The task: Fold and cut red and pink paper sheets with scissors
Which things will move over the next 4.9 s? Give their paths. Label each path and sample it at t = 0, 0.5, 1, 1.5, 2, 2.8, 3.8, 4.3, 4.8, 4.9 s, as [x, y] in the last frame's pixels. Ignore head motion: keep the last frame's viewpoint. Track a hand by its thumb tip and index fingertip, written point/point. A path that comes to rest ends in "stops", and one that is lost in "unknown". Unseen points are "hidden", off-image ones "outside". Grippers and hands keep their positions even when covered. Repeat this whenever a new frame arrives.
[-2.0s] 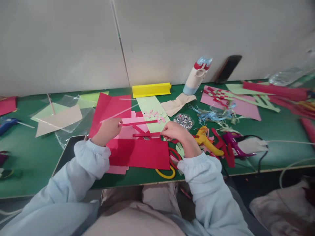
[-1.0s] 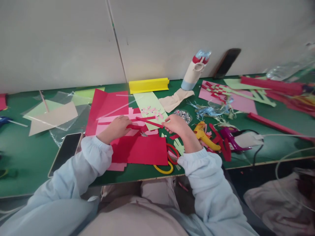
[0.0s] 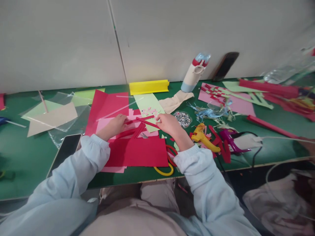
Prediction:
red paper strip: [148, 123] [146, 124] [159, 113] [145, 139] [140, 145] [138, 145] [137, 139] [137, 137] [137, 133] [137, 133]
red paper strip: [141, 119] [131, 116] [145, 127] stops
left hand: [133, 124]/[128, 123] [127, 121]/[126, 124] [128, 140]/[127, 139] [138, 141]/[137, 144] [134, 152]/[135, 152] [136, 153]/[133, 155] [135, 143]/[133, 139] [134, 139]/[132, 137] [133, 134]/[132, 133] [134, 134]/[132, 133]
right hand: [158, 122]/[156, 122] [137, 125]/[138, 133] [148, 124]/[145, 129] [159, 136]/[153, 124] [144, 146]/[141, 133] [142, 149]/[145, 152] [143, 137]/[144, 138] [141, 136]/[145, 137] [139, 131]/[148, 135] [139, 131]/[148, 135]

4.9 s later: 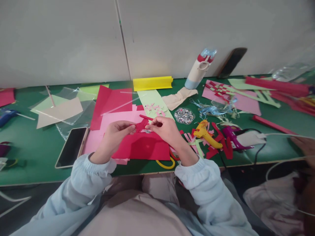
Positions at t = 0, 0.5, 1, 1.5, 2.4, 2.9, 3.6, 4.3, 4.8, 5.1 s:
red paper strip: [141, 127] [147, 128] [144, 128] [143, 128] [142, 127] [151, 121] [152, 119] [150, 116] [144, 114] [141, 116]
red paper strip: [148, 118] [148, 118] [148, 118] [148, 118] [148, 118] [148, 118] [148, 118] [146, 114] [139, 111] [134, 113]
folded red paper strip: [133, 125] [133, 125] [133, 125] [133, 125] [133, 125] [133, 125] [133, 125] [129, 119] [127, 117] [127, 117]
left hand: [138, 126]/[136, 126] [136, 125]/[134, 127] [135, 125]/[132, 126] [134, 126]/[132, 126] [127, 125]/[125, 127] [131, 141]/[131, 135] [130, 146]/[134, 142] [123, 127]/[123, 123] [146, 124]/[143, 127] [143, 117]/[141, 122]
right hand: [143, 124]/[151, 129] [147, 131]/[151, 131] [152, 128]/[154, 132] [152, 127]/[153, 132] [154, 125]/[159, 131] [162, 118]/[164, 123] [162, 122]/[165, 125] [159, 124]/[158, 124] [156, 121]/[154, 120] [149, 125]/[151, 123]

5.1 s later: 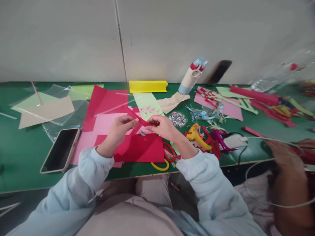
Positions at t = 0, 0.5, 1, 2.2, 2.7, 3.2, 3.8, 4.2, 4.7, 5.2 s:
red paper strip: [138, 119] [136, 118] [139, 119] [137, 139] [132, 136] [121, 134] [109, 135] [109, 135] [115, 136] [115, 128]
red paper strip: [137, 117] [135, 117] [141, 120] [141, 142] [133, 137] [118, 132] [105, 134] [106, 134] [110, 134] [109, 128]
red paper strip: [136, 129] [136, 129] [136, 129] [136, 129] [136, 129] [135, 129] [136, 132] [139, 129] [129, 118] [127, 111]
left hand: [140, 120]/[137, 124] [133, 116]/[130, 122] [136, 124]/[135, 125] [142, 128]/[141, 128] [135, 123]/[134, 127] [121, 121]/[121, 125] [107, 123]/[108, 127] [108, 124]/[109, 128] [115, 127]/[116, 130] [111, 122]/[113, 124]
right hand: [145, 128]/[147, 126] [147, 126]/[145, 121] [143, 122]/[146, 118] [139, 125]/[140, 122] [140, 121]/[141, 122] [141, 130]/[134, 127] [144, 130]/[140, 130] [145, 129]/[143, 130] [137, 114]/[139, 117] [136, 111]/[138, 115]

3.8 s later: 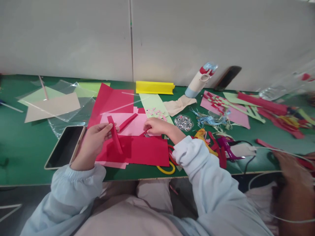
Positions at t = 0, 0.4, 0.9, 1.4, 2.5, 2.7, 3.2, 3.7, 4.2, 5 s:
red paper strip: [115, 135] [115, 136] [121, 136] [123, 128] [128, 131] [129, 131] [135, 134] [136, 134] [137, 133] [140, 129]
red paper strip: [115, 135] [115, 136] [121, 136] [122, 128] [128, 132] [130, 132] [136, 135] [136, 135] [138, 134] [141, 130]
red paper strip: [143, 134] [146, 131] [137, 119] [139, 112] [139, 132] [138, 128] [143, 139] [138, 136] [138, 135] [141, 131]
left hand: [114, 123]/[115, 127] [115, 124]/[115, 127] [121, 127]/[121, 130] [119, 123]/[120, 124] [127, 124]/[129, 124] [129, 124]/[131, 124] [137, 126]/[135, 131] [137, 128]/[137, 131] [138, 126]/[145, 133] [142, 136]/[142, 144]
right hand: [149, 132]/[145, 131] [150, 131]/[148, 131] [143, 115]/[145, 119] [144, 112]/[145, 117] [141, 131]/[140, 124] [138, 129]/[138, 131] [132, 126]/[138, 122] [136, 123]/[135, 119] [142, 115]/[141, 111] [144, 119]/[148, 121]

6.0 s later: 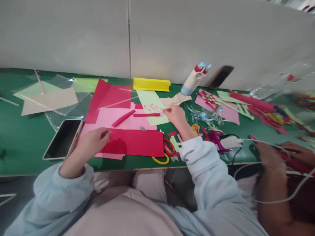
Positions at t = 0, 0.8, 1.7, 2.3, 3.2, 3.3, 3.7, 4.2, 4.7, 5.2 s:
folded red paper strip: [124, 118] [124, 118] [124, 118] [124, 118] [124, 118] [124, 118] [124, 118] [124, 118] [124, 118] [110, 155]
red paper sheet: [132, 142] [127, 147] [135, 98] [118, 95] stops
pink paper sheet: [128, 123] [128, 123] [128, 123] [128, 123] [118, 129] [115, 132] [113, 136] [113, 139] [112, 145] [108, 144]
yellow-handled scissors: [160, 158] [160, 158] [160, 158] [160, 158] [145, 138] [146, 139] [147, 139] [153, 139] [155, 130] [153, 149]
left hand: [112, 133]/[109, 139] [104, 161]/[111, 156] [96, 153]/[103, 149] [97, 130]/[99, 127] [95, 143]/[90, 147] [94, 146]/[89, 151] [91, 152]/[86, 157] [89, 156]/[82, 159] [85, 162]/[80, 164] [86, 161]/[82, 165]
right hand: [162, 112]/[164, 115] [157, 140]/[157, 138] [154, 113]/[159, 111] [131, 104]/[132, 100] [145, 143]/[144, 137] [148, 144]/[148, 136] [151, 145]/[151, 138] [157, 143]/[157, 136] [157, 138]/[157, 132] [116, 148]/[112, 147]

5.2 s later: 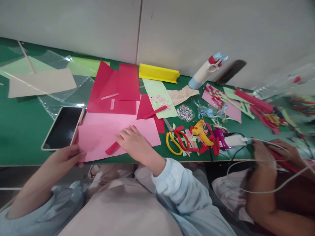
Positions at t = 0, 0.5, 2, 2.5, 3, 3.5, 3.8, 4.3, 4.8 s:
folded red paper strip: [115, 147] [144, 129] [165, 118] stops
pink paper sheet: [113, 136] [116, 139] hidden [118, 119] [132, 129] [126, 136] stops
right hand: [123, 140]/[118, 139] [153, 122]/[146, 121] [109, 162]/[107, 147] [133, 133]/[134, 121] [155, 123]/[147, 121] [147, 135]/[143, 129] [144, 148]/[142, 140] [144, 147]/[142, 141] [168, 138]/[158, 133]

